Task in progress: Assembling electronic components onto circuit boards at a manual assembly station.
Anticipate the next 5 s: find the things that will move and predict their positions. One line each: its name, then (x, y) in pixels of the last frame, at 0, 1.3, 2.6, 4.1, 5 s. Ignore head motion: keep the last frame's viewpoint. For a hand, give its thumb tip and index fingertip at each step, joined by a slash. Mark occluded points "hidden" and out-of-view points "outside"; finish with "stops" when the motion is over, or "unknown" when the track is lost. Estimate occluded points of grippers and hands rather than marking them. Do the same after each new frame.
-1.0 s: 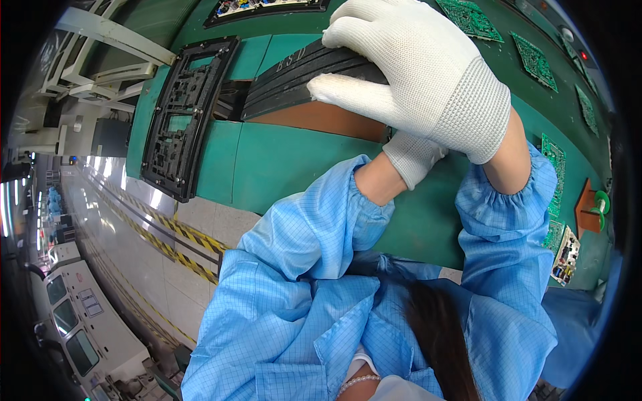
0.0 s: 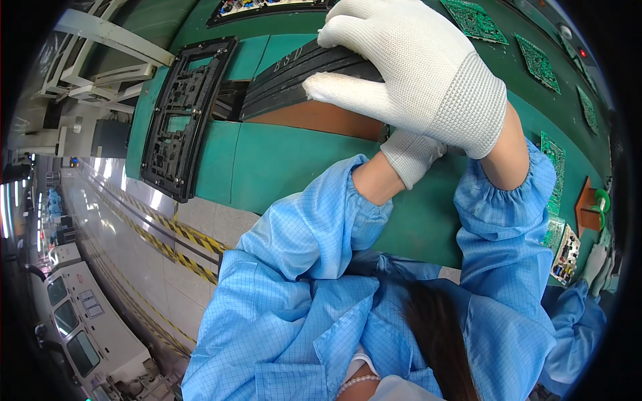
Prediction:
black pallet holding cream circuit boards: (271, 5) outside (169, 83) (155, 131) (155, 131)
left hand: (439, 94)/(453, 94) (205, 5)/outside (124, 77)/(143, 75) (123, 129)/(124, 126) (152, 196)/(142, 185)
right hand: (323, 85)/(351, 46) (273, 101)/(305, 61) (316, 75)/(348, 51) (291, 83)/(293, 54) (311, 74)/(309, 45)

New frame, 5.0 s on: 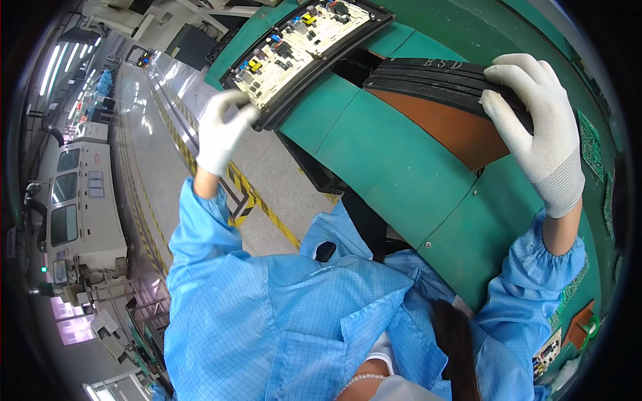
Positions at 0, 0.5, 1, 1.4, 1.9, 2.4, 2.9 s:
left hand: (249, 107)/(241, 92) (233, 73)/(232, 64) (248, 103)/(243, 90) (258, 85)/(249, 83) (319, 73)/(301, 54) (318, 72)/(306, 59) (282, 33)/(274, 25)

